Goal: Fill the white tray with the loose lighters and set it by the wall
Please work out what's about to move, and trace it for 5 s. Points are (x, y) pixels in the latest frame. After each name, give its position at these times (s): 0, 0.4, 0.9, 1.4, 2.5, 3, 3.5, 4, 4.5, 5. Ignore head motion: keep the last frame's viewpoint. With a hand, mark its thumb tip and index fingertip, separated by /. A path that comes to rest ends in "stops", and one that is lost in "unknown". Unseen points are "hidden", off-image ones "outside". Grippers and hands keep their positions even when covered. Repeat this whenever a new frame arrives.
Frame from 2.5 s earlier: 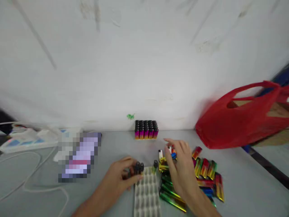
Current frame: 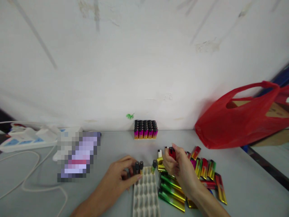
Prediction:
red and gold lighter: (172, 153) (172, 153) (172, 154) (169, 159) (147, 167) (146, 169) stops
silver and gold lighter: hidden hidden hidden hidden (186, 162) (186, 162) (185, 162) (179, 142) (174, 148) (179, 149)
left hand: (142, 175)/(139, 176) (142, 175)/(139, 176) (142, 175)/(139, 176) (142, 175)/(139, 176) (143, 177)/(139, 177) (144, 179)/(140, 177) (142, 177)/(141, 176) (143, 177)/(137, 179) (144, 177)/(135, 181) (144, 177)/(137, 180)
right hand: (170, 144)/(174, 164) (169, 147)/(174, 163) (169, 147)/(174, 165) (170, 148)/(162, 156) (146, 170)/(143, 162) (184, 146)/(189, 151) (185, 152)/(190, 159) (183, 134)/(178, 137) (174, 139)/(170, 152) (175, 144)/(183, 161)

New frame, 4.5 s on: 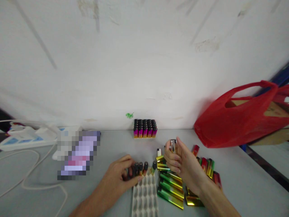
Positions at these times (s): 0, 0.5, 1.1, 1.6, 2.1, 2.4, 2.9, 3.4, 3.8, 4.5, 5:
silver and gold lighter: (173, 146) (178, 148) (176, 149) (174, 150) (171, 149) (166, 157) (151, 166) (150, 165) stops
magenta and gold lighter: (177, 154) (177, 154) (177, 154) (177, 154) (177, 154) (177, 154) (177, 154) (177, 154) (176, 155) (179, 147) (177, 150)
left hand: (143, 176)/(134, 179) (143, 175)/(137, 178) (142, 175)/(137, 178) (142, 176)/(138, 177) (143, 176)/(138, 177) (142, 176)/(139, 177) (142, 176)/(139, 177) (142, 176)/(138, 177) (142, 176)/(137, 177) (142, 173)/(135, 176) (141, 170)/(141, 156)
right hand: (174, 138)/(169, 151) (174, 143)/(182, 159) (172, 144)/(179, 160) (171, 144)/(177, 161) (171, 140)/(166, 153) (168, 149)/(160, 149) (151, 164)/(147, 162) (149, 167)/(146, 164) (176, 147)/(179, 149) (178, 147)/(177, 148) (176, 140)/(177, 160)

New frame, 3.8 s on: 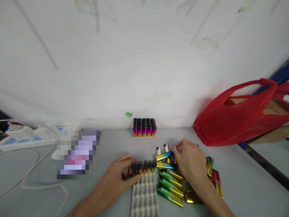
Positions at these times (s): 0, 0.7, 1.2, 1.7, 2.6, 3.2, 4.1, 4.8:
magenta and gold lighter: (176, 153) (179, 145) (177, 148) (173, 153) (171, 155) (169, 156) (143, 173) (139, 172)
left hand: (142, 174)/(137, 176) (142, 172)/(135, 175) (141, 169)/(141, 154) (140, 170)/(141, 154) (141, 171)/(141, 155) (140, 171)/(142, 157) (146, 183)/(144, 162) (143, 181)/(138, 174)
right hand: (176, 145)/(179, 148) (177, 145)/(176, 147) (175, 138)/(177, 159) (171, 146)/(176, 165) (168, 145)/(173, 165) (165, 147)/(170, 166) (143, 184)/(142, 173) (140, 182)/(137, 164)

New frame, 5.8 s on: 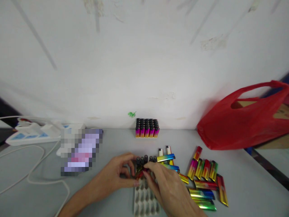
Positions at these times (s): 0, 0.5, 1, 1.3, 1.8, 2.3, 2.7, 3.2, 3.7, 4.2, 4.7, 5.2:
blue and gold lighter: (166, 157) (166, 157) (166, 157) (166, 157) (166, 153) (177, 151) (173, 155) (171, 158) (169, 159) (169, 160) (166, 163) (146, 176)
left hand: (142, 185)/(141, 169) (142, 185)/(141, 170) (143, 184)/(141, 171) (142, 186)/(142, 169) (143, 185)/(140, 171) (143, 184)/(141, 171) (142, 185)/(141, 170) (142, 186)/(143, 168) (142, 171)/(144, 164) (141, 171)/(145, 161) (142, 174)/(145, 162) (146, 187)/(146, 164)
right hand: (147, 174)/(143, 170) (148, 178)/(142, 177) (148, 185)/(135, 174) (168, 158)/(164, 156) (166, 154)/(167, 157) (171, 144)/(172, 154) (172, 145)/(175, 165) (167, 152)/(173, 168) (166, 151)/(169, 169) (165, 152)/(169, 170) (165, 152)/(159, 168) (144, 185)/(143, 171)

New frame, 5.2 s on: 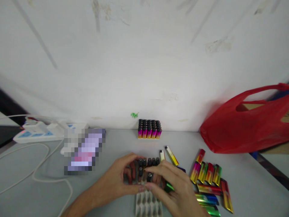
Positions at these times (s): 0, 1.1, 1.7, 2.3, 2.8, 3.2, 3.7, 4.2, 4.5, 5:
blue and gold lighter: (181, 170) (175, 164) (174, 160) (176, 151) (177, 152) (178, 156) (174, 158) (175, 159) (172, 159) (153, 175)
left hand: (148, 189)/(148, 166) (146, 185)/(146, 168) (146, 184)/(147, 169) (145, 184)/(146, 168) (145, 184)/(145, 170) (146, 184)/(145, 170) (146, 183)/(145, 170) (146, 184)/(145, 171) (146, 184)/(145, 171) (146, 184)/(143, 174)
right hand: (147, 187)/(145, 173) (172, 164)/(171, 164) (172, 148)/(177, 157) (172, 156)/(172, 156) (178, 144)/(175, 160) (175, 150)/(180, 167) (171, 148)/(172, 167) (171, 152)/(175, 169) (172, 149)/(167, 166) (153, 181)/(152, 176)

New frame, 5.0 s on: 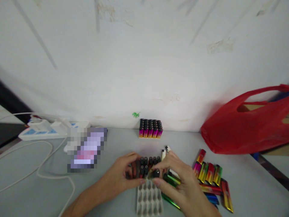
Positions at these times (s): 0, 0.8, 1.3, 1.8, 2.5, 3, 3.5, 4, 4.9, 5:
silver and gold lighter: (168, 149) (168, 149) (173, 154) (178, 152) (179, 145) (177, 151) (180, 155) (179, 155) (180, 154) (177, 156)
right hand: (154, 179)/(153, 174) (164, 160)/(161, 154) (174, 155)/(171, 153) (181, 159)/(179, 166) (178, 147)/(175, 145) (176, 143)/(169, 154) (175, 150)/(181, 168) (175, 147)/(179, 168) (179, 144)/(175, 160) (178, 145)/(171, 159)

